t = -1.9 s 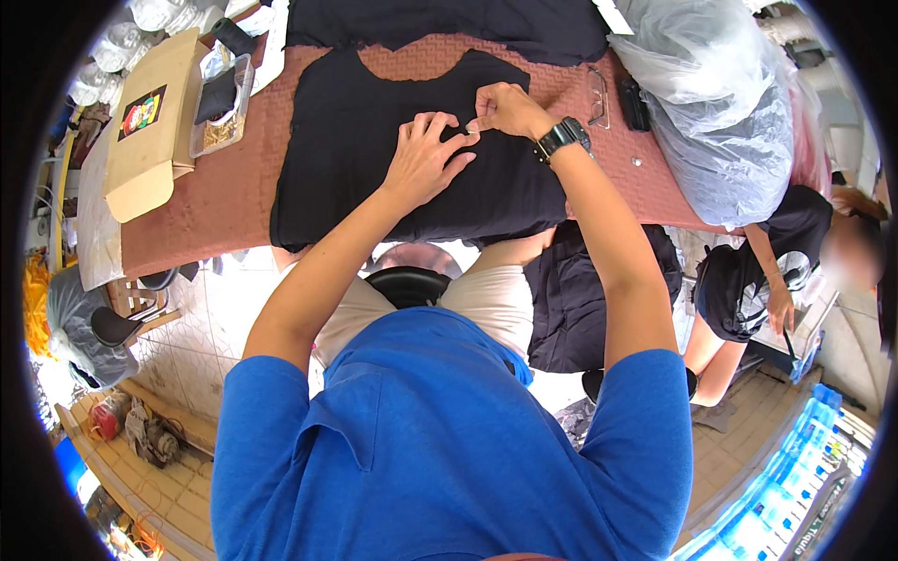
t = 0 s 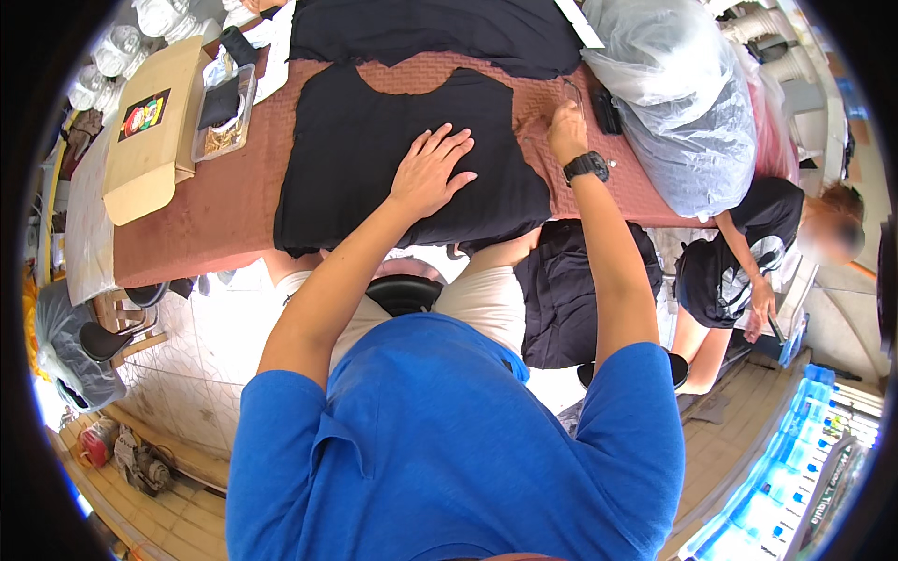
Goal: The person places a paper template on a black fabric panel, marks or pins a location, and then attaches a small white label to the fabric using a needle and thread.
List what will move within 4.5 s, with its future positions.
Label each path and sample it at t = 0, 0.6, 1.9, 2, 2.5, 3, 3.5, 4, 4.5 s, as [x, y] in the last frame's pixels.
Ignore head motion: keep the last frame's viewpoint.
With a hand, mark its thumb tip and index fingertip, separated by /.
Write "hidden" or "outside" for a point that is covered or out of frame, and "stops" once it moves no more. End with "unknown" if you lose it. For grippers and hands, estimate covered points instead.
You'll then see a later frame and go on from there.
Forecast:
black fabric garment: [404, 161] [415, 159] [421, 132] [426, 140] [427, 141] [420, 134] [420, 139] [420, 137] [423, 149]
small white label with gold piece: hidden [465, 138] [414, 138] [413, 169] [407, 178] [410, 164] [420, 174] [430, 162] [425, 158]
sewing needle with thread: hidden hidden [499, 125] [501, 151] [471, 155] [443, 159] [476, 134] [489, 125] hidden
left hand: [472, 174]/[471, 141] [421, 101]/[411, 90] [381, 126]/[394, 125] [381, 153]/[402, 149] [392, 164]/[414, 161] [400, 169]/[405, 135] [405, 187]/[419, 164] [436, 181]/[440, 133] [434, 181]/[438, 115]
right hand: [557, 120]/[562, 112] [552, 155]/[553, 151] [489, 132]/[491, 133] [515, 153]/[514, 149] [776, 387]/[767, 386] [444, 166]/[439, 169] [474, 147]/[472, 146] [484, 136]/[479, 135] [440, 175]/[423, 164]

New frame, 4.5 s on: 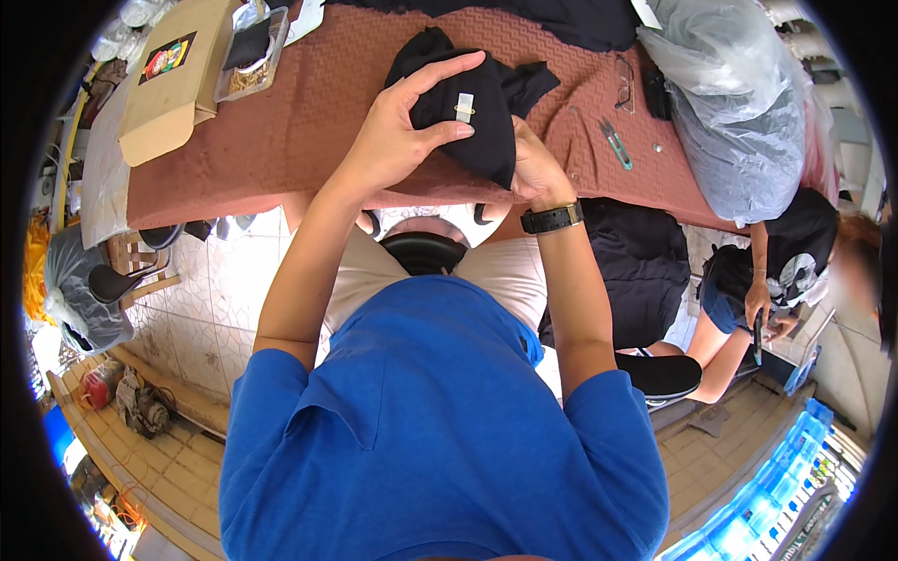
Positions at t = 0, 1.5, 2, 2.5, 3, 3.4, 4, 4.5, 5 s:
black fabric garment: [463, 98] [468, 110] [472, 112] [472, 113] [471, 113] [471, 95] [474, 116] [476, 115] [475, 96]
small white label with gold piece: [464, 108] [444, 116] [442, 115] [448, 120] [446, 124] [448, 119] [430, 117] [426, 115] [451, 116]
left hand: [473, 133]/[483, 63] [444, 118]/[456, 73] [442, 118]/[454, 72] [447, 123]/[460, 78] [448, 127]/[454, 80] [450, 126]/[450, 80] [430, 120]/[430, 79] [427, 118]/[426, 80] [454, 119]/[447, 72]
right hand: [478, 129]/[461, 116] [472, 139]/[460, 115] [471, 139]/[457, 118] [473, 141]/[459, 118] [471, 139]/[466, 116] [461, 131]/[457, 113] [814, 247]/[820, 219] [799, 313]/[828, 313] [476, 134]/[475, 123]

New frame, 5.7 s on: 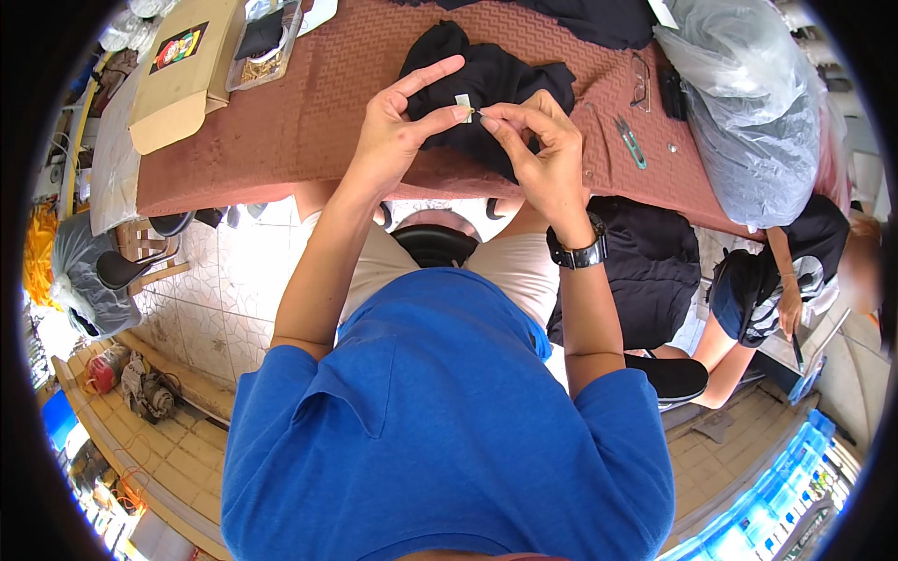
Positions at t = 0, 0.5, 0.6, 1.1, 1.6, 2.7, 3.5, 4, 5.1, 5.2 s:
black fabric garment: [487, 84] [486, 85] [485, 86] [485, 84] [483, 83] [478, 83] [489, 104] [483, 77] [479, 83] [479, 84]
small white label with gold piece: [464, 108] [467, 111] [467, 111] [463, 107] [463, 108] [468, 111] [445, 100] [459, 94] [467, 102] [470, 102]
left hand: [465, 114]/[462, 69] [471, 115]/[467, 67] [470, 116]/[466, 69] [464, 114]/[461, 69] [466, 115]/[462, 69] [471, 116]/[466, 72] [446, 103]/[441, 63] [463, 95]/[453, 47] [473, 107]/[465, 57] [473, 109]/[468, 59]
right hand: [488, 126]/[485, 109] [489, 124]/[490, 111] [488, 124]/[489, 111] [491, 124]/[485, 107] [490, 124]/[485, 108] [486, 118]/[479, 104] [752, 319]/[812, 314] [491, 110]/[486, 95] [495, 112]/[490, 102] [494, 112]/[490, 102]

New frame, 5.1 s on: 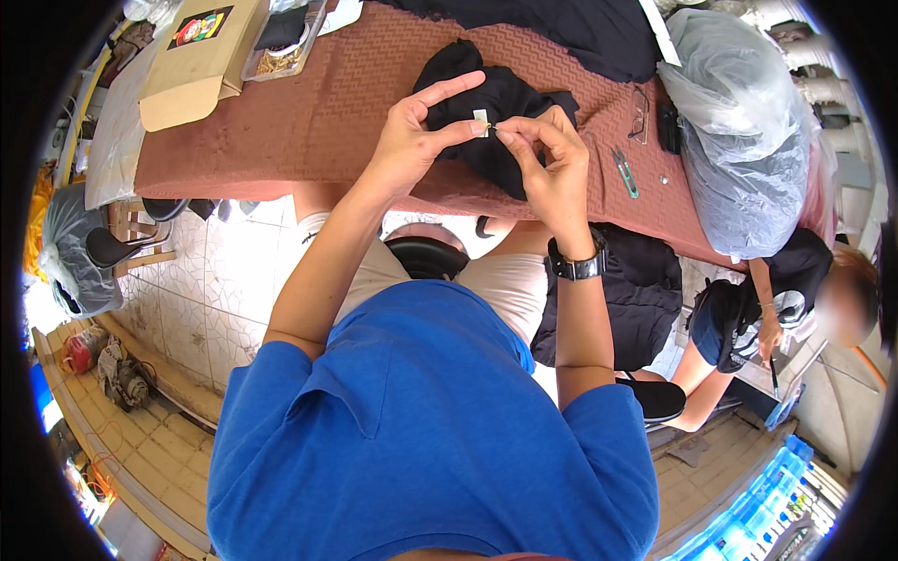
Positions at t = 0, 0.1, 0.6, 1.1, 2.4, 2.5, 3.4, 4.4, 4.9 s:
small white label with gold piece: [481, 122] [484, 123] [485, 123] [438, 107] [479, 115] [479, 117] [484, 126] [482, 118] [484, 118]
left hand: [486, 128]/[484, 78] [487, 130]/[486, 80] [483, 130]/[483, 87] [441, 112]/[440, 71] [483, 121]/[478, 72] [482, 124]/[479, 74] [490, 134]/[487, 89] [488, 127]/[482, 79] [485, 124]/[481, 76]
right hand: [505, 135]/[502, 124] [504, 134]/[502, 124] [502, 124]/[496, 118] [777, 234]/[783, 214] [512, 136]/[503, 120] [513, 136]/[504, 121] [501, 135]/[495, 126] [504, 139]/[506, 129] [506, 145]/[505, 124]

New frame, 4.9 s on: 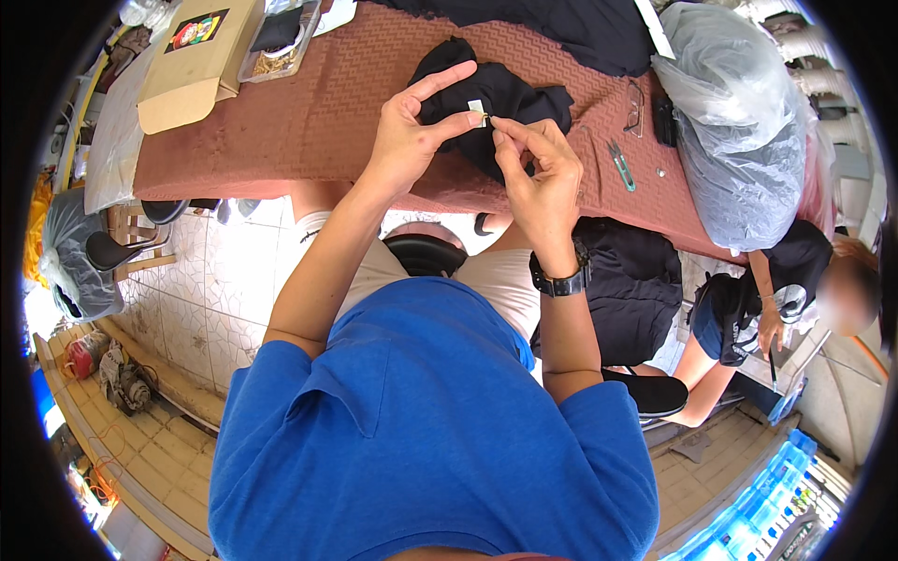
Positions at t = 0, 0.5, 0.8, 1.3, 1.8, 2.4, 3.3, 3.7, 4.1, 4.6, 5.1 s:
black fabric garment: [491, 98] [488, 102] [491, 107] [493, 120] [489, 91] [472, 119] [457, 109] [466, 112] [474, 109] [470, 106] [468, 104]
small white label with gold piece: [477, 112] [477, 119] [481, 119] [475, 124] [487, 68] hidden hidden hidden hidden hidden hidden
sewing needle with thread: [490, 118] [488, 125] [489, 126] [486, 136] [492, 81] [478, 91] [455, 109] hidden hidden hidden [486, 85]
left hand: [478, 118]/[473, 71] [477, 124]/[482, 76] [477, 126]/[504, 90] [471, 125]/[497, 84] [428, 49]/[429, 38] [422, 108]/[444, 110] [444, 111]/[450, 100] [434, 103]/[448, 97] [451, 97]/[459, 92] [431, 83]/[451, 76] [452, 89]/[459, 82]
right hand: [499, 138]/[497, 117] [504, 144]/[497, 125] [502, 140]/[497, 124] [522, 98]/[541, 76] [498, 28]/[500, 24] [430, 198]/[443, 184] [469, 115]/[468, 99] [712, 137]/[715, 122] [825, 331]/[818, 328] [820, 358]/[821, 350] [485, 93]/[495, 92]

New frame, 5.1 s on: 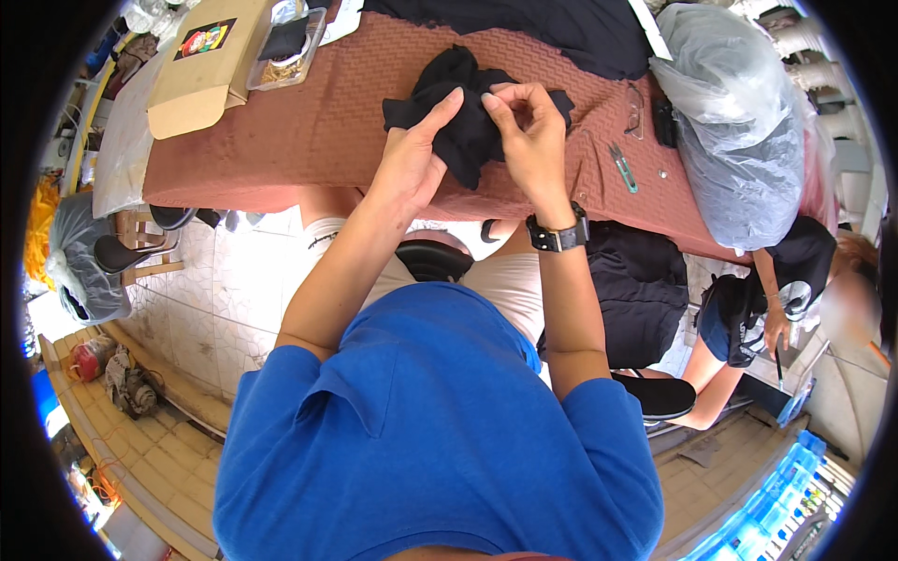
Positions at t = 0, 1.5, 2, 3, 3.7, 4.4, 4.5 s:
sewing needle with thread: [488, 91] [527, 118] [517, 122] [506, 120] stops
left hand: [456, 95]/[462, 89] [488, 109]/[487, 100] [488, 115]/[488, 106] [491, 116]/[497, 112] [485, 114]/[491, 111] stops
right hand: [487, 98]/[497, 98] [525, 121]/[537, 129] [515, 130]/[526, 135] [498, 136]/[506, 125] stops

